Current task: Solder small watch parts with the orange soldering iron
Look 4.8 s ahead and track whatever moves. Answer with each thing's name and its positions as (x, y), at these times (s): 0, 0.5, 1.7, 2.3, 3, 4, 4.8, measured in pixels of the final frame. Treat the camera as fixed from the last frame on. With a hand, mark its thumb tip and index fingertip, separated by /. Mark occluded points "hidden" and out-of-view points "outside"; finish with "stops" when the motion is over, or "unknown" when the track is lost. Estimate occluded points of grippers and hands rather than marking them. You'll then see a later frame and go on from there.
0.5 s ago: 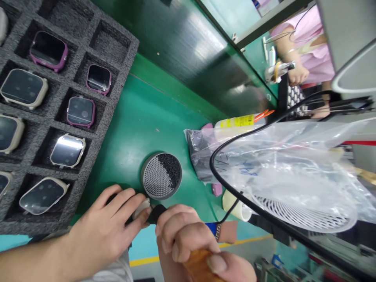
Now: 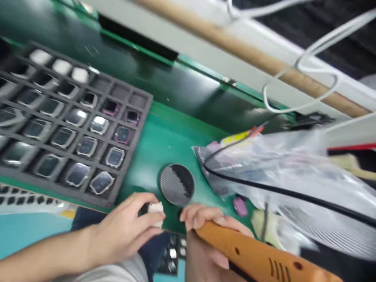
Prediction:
orange electric soldering iron / driver: (253, 255) (256, 260) (268, 233) (260, 229) (258, 231) (224, 231) (268, 239)
cream smartwatch case: (155, 213) (117, 82) (120, 92) stops
cream smartwatch case: (81, 74) (81, 74) hidden (154, 203) (156, 204) (158, 206) (157, 208)
left hand: (153, 226)/(163, 219) (121, 92)/(124, 81) unknown
right hand: outside/(219, 220) outside/(221, 228) (272, 258)/(243, 209) (269, 255)/(236, 205) (270, 259)/(235, 206) (233, 240)/(212, 208) (282, 278)/(234, 210)

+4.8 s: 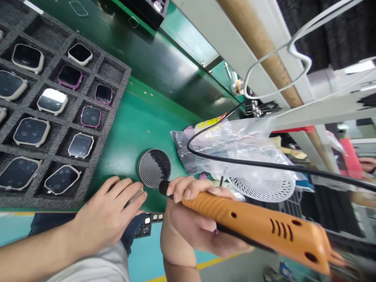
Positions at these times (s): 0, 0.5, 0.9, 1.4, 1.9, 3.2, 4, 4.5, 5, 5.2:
orange electric soldering iron / driver: (244, 219) (227, 207) (226, 225) (204, 216) (186, 206) (225, 209) (229, 215) (205, 215) (187, 210) (180, 209)
right hand: (255, 253)/(214, 194) (235, 232)/(205, 186) (272, 258)/(214, 203) (210, 216)/(200, 203) (187, 212)/(170, 201) (231, 235)/(203, 188) (252, 242)/(208, 192) (208, 222)/(202, 207) (192, 207)/(171, 213) (196, 210)/(178, 214)

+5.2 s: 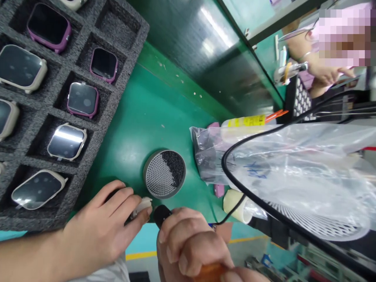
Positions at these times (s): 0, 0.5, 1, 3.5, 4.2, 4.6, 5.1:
orange electric soldering iron / driver: (207, 271) outside (264, 272) outside outside outside outside
cream smartwatch case: (141, 207) (139, 205) (145, 206) hidden outside stops
left hand: (137, 222)/(150, 208) (137, 225)/(150, 208) (143, 228)/(147, 211) unknown
right hand: outside/(203, 279) outside/(273, 280) (276, 278)/(246, 238) outside/(244, 261) outside/(242, 254) outside outside/(267, 239)

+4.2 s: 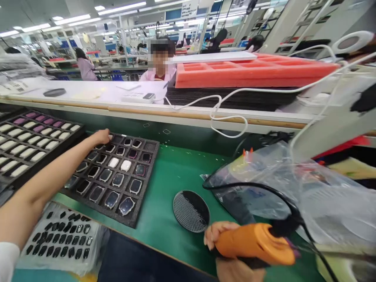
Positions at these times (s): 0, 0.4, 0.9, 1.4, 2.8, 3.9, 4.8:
orange electric soldering iron / driver: (250, 243) (254, 227) (226, 210) (223, 210) (190, 215) (227, 217) (206, 215)
cream smartwatch case: (109, 137) (110, 136) (169, 231) (171, 233) (172, 236) (173, 234) (175, 237)
left hand: (113, 134)/(110, 130) (120, 134)/(109, 133) (167, 236)/(172, 232) (168, 241)/(178, 235) (171, 242)/(178, 237) (172, 247)/(180, 239) (173, 252)/(181, 240)
right hand: (240, 259)/(222, 228) (236, 237)/(232, 217) (222, 218)/(214, 204) (220, 220)/(214, 205) (196, 222)/(184, 205) (233, 232)/(216, 208) (219, 233)/(197, 206)

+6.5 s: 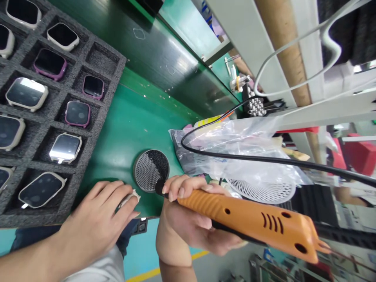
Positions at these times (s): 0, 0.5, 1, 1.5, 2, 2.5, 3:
orange electric soldering iron / driver: (238, 215) (234, 241) (215, 228) (199, 229) (250, 223) (238, 215) (245, 241)
left hand: (132, 211)/(137, 199) (126, 211)/(140, 204) (129, 212)/(140, 202) (128, 209)/(140, 200) (115, 214)/(139, 202) (134, 211)/(138, 194) (132, 213)/(140, 201)
right hand: (246, 246)/(212, 189) outside/(215, 214) (220, 233)/(198, 207) (203, 231)/(186, 212) (262, 252)/(230, 195) (243, 241)/(212, 189) outside/(223, 211)

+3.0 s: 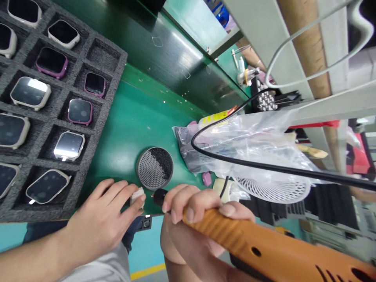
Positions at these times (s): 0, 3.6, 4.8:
orange electric soldering iron / driver: (256, 243) (273, 240) (265, 259)
left hand: (136, 210)/(143, 198) (106, 214)/(129, 202) unknown
right hand: outside/(231, 211) (270, 244)/(233, 202) outside/(234, 233)

